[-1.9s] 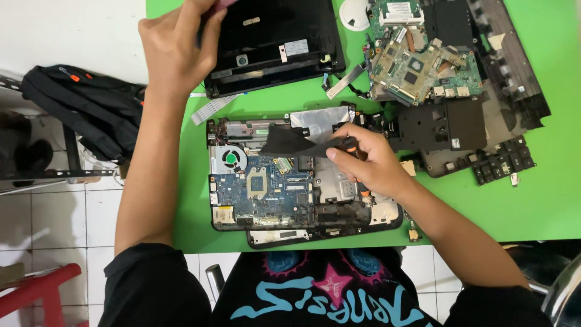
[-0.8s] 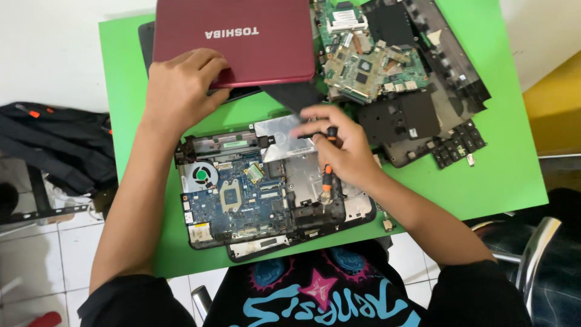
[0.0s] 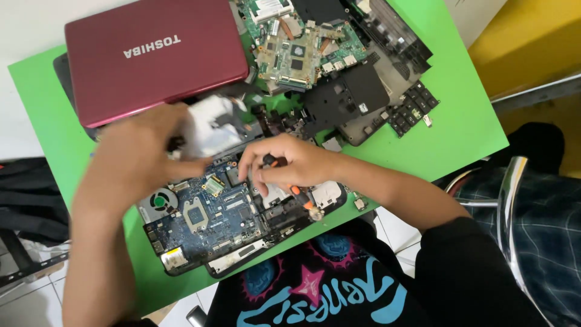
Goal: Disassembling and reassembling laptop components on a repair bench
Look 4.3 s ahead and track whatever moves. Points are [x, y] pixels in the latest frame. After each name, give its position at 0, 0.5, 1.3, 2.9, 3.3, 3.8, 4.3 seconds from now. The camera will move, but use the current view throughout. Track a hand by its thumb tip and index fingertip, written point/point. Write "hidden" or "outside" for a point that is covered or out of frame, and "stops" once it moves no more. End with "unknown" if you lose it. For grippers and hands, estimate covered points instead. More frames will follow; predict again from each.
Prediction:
orange and black screwdriver: [294, 189] [290, 184] [313, 130] [317, 119] [316, 115] [320, 110] [328, 101]
silver metal drive caddy: [213, 125] [174, 87] [193, 65] stops
laptop base with blue motherboard: [221, 202] [221, 202] [224, 197] [150, 92] stops
laptop palmrest with silver underside: [277, 233] [277, 233] [277, 233] [277, 233] [250, 201] [256, 212] [231, 221]
left hand: [209, 165]/[188, 132] [179, 117]/[151, 66] [252, 230]/[230, 145] [171, 79]/[147, 50] [260, 175]/[227, 138] [238, 160]/[219, 161] [210, 172]/[190, 184]
right hand: [255, 175]/[242, 179] [251, 170]/[243, 177] [294, 82]/[284, 80] [295, 78]/[289, 81] [297, 75]/[290, 78] [300, 70]/[293, 71] [306, 63]/[298, 65]

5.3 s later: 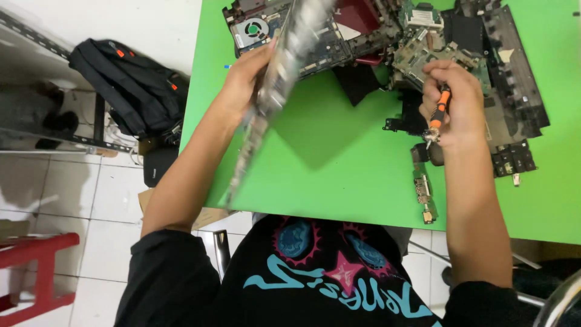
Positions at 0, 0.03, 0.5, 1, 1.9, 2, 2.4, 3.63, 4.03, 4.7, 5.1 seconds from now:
orange and black screwdriver: [439, 111] [438, 110] [426, 117] [434, 137] hidden hidden hidden [543, 99] [553, 117] [568, 94] [563, 96]
laptop palmrest with silver underside: [277, 86] [255, 92] [202, 82] [272, 119] [288, 168] [289, 165] [295, 159] [304, 163] stops
stack of green circuit boards: [431, 53] [431, 53] [431, 53] [431, 53] [431, 53] [431, 53] [459, 33] [485, 26] [484, 23] [488, 26] [482, 27]
black laptop cover panel: [413, 114] [413, 114] [413, 114] [424, 118] [446, 126] [449, 122] [476, 97] [512, 48] [504, 71] [520, 52] [511, 53]
left hand: [274, 49]/[287, 58] [271, 55]/[279, 66] [226, 43]/[253, 65] [245, 54]/[243, 41] [288, 126]/[281, 123] [286, 127]/[280, 119] [297, 132]/[286, 109] [370, 148]/[369, 139] [405, 121]/[412, 115] [413, 92]/[422, 85] [386, 102]/[381, 108]
right hand: [434, 74]/[427, 73] [432, 74]/[425, 73] [420, 77]/[413, 76] [420, 91]/[412, 92] [401, 144]/[396, 124] [403, 140]/[397, 122] [457, 105]/[444, 97] [510, 46]/[503, 54] [508, 81]/[515, 77] [535, 46]/outside [527, 53]/[578, 76]

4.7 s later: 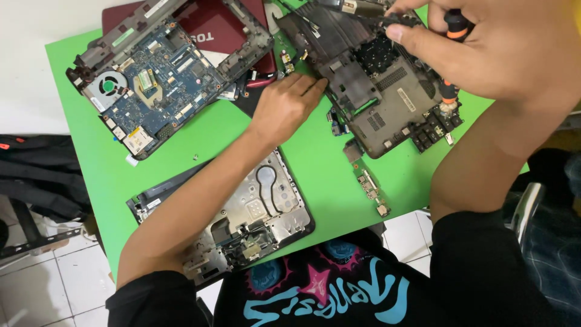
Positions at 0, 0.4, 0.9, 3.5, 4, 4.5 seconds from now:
orange and black screwdriver: [452, 64] [449, 65] [440, 62] [462, 188] [429, 122] hidden
black laptop cover panel: [399, 20] [396, 23] [384, 11] hidden hidden hidden
black laptop keyboard: [435, 127] [435, 127] [435, 127] [393, 88] [376, 90] [364, 127]
left hand: [318, 91]/[323, 81] [295, 110]/[293, 118] [330, 86]/[350, 74] unknown
right hand: [403, 19]/[466, 41] [399, 28]/[455, 41] [396, 17]/[450, 39] [431, 172]/[428, 167] [402, 93]/[415, 73] [377, 138]/[367, 118]

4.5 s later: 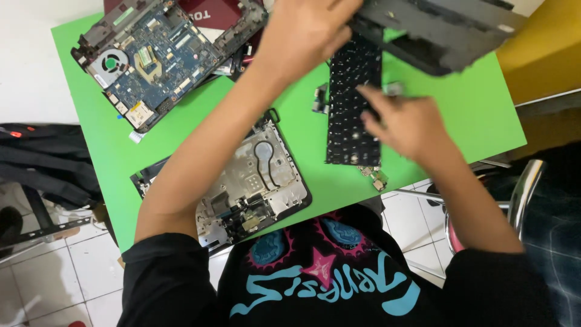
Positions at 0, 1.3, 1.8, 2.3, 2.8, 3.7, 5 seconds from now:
orange and black screwdriver: hidden hidden hidden [297, 58] [348, 72] [351, 58] [294, 36]
laptop base with blue motherboard: [169, 55] [169, 55] [169, 55] [169, 54] [210, 88] [220, 160] [220, 160]
black laptop keyboard: [354, 100] [339, 141] stops
small white ribbon cable: hidden hidden hidden hidden [317, 31] [295, 23] hidden

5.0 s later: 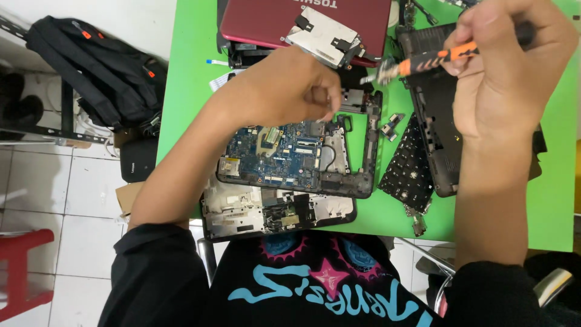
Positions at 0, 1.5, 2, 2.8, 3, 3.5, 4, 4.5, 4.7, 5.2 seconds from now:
orange and black screwdriver: [445, 57] [396, 56] [400, 45] [394, 43] [394, 42] [399, 46] [401, 43] [407, 40] [412, 39] [412, 35]
left hand: [325, 117]/[330, 119] [336, 96]/[326, 89] [340, 76]/[324, 73] [327, 72]/[331, 68] [331, 70]/[344, 67] [320, 65]/[331, 51] [323, 68]/[324, 50] [340, 55]/[328, 56] [337, 63]/[332, 54] [334, 26]/[347, 29]
right hand: [471, 6]/[471, 33] [438, 21]/[429, 38] [408, 40]/[416, 32] [393, 43]/[399, 34] [392, 42]/[396, 33] [395, 54]/[402, 41] [400, 50]/[405, 34] [406, 49]/[415, 33] [408, 48]/[417, 29] [410, 43]/[421, 28]

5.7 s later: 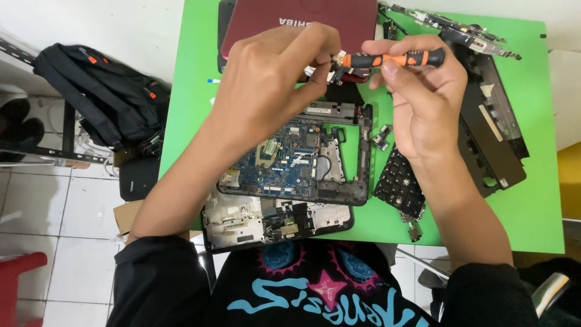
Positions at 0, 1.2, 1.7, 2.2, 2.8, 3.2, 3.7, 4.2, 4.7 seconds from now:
orange and black screwdriver: [389, 60] [391, 74] [396, 66] [391, 69] [389, 71] [399, 71] [440, 44] [426, 67] [418, 73]
left hand: [315, 59]/[329, 50] [318, 72]/[320, 73] [319, 76]/[322, 83] [328, 84]/[323, 85] [315, 80]/[317, 79] [318, 75]/[317, 74] [343, 45]/[337, 4] [333, 46]/[339, 15] [333, 49]/[340, 19]
right hand: [385, 66]/[393, 54] [384, 73]/[392, 67] [390, 66]/[395, 55] [382, 69]/[389, 58] [379, 72]/[387, 64] [390, 68]/[400, 63] [454, 50]/[458, 38] [429, 72]/[444, 62] [418, 78]/[435, 69]

